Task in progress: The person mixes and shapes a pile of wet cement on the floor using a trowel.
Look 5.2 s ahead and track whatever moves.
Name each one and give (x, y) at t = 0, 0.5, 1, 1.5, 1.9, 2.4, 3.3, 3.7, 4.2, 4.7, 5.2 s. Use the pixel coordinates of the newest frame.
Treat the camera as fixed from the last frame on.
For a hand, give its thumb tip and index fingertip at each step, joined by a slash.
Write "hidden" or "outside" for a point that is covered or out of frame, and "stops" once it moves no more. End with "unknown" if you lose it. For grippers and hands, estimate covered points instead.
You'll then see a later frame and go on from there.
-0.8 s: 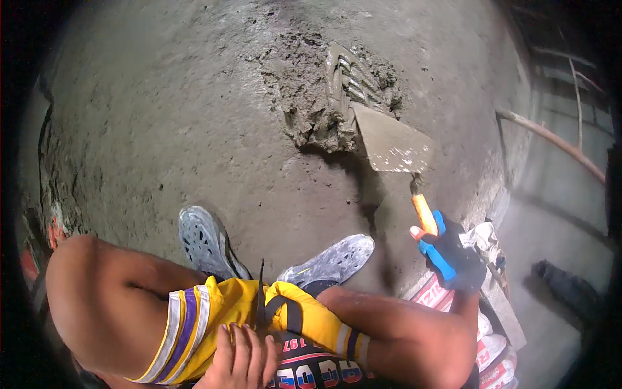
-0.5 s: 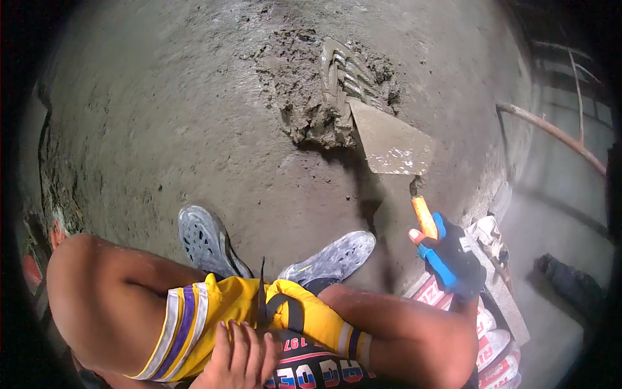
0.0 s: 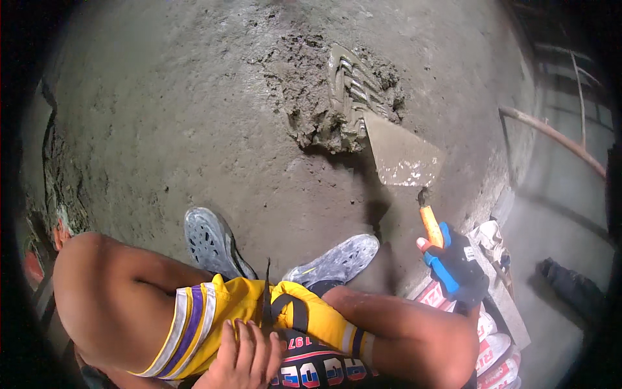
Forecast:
pointed trowel with orange handle: (409, 169) (408, 173) (410, 178) (401, 178) (407, 183) (406, 184) (408, 194) (421, 200) (386, 183) (438, 185) (407, 236)
left hand: (263, 357)/(267, 337) (264, 360)/(266, 339) (263, 357)/(266, 337) (262, 358)/(265, 336) (264, 350)/(264, 331) (264, 358)/(265, 337) (265, 363)/(265, 340) (262, 359)/(266, 337) (227, 346)/(260, 316) (260, 333)/(268, 312) (255, 336)/(255, 314)
right hand: (405, 265)/(417, 271) (420, 247)/(431, 254) (408, 257)/(419, 262) (381, 302)/(394, 305) (417, 256)/(427, 261) (386, 304)/(397, 306) (374, 325)/(384, 325) (413, 290)/(421, 293) (393, 235)/(404, 237) (414, 233)/(415, 239) (428, 320)/(427, 314)

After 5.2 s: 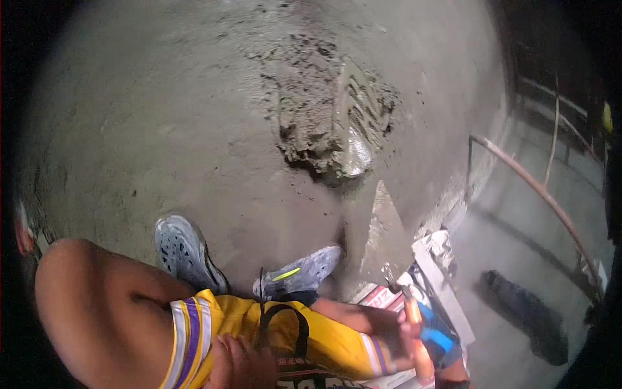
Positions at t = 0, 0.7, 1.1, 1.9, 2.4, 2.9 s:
pointed trowel with orange handle: (387, 258) (358, 224) (351, 248) (528, 110) (349, 117) (388, 100)
left hand: (255, 354)/(256, 336) (204, 328)/(212, 289) outside/(204, 367) outside outside outside
right hand: (406, 329)/(403, 323) (366, 294)/(361, 295) (372, 317)/(363, 303) (494, 253)/(498, 237) (344, 183)/(346, 168) (382, 170)/(389, 149)

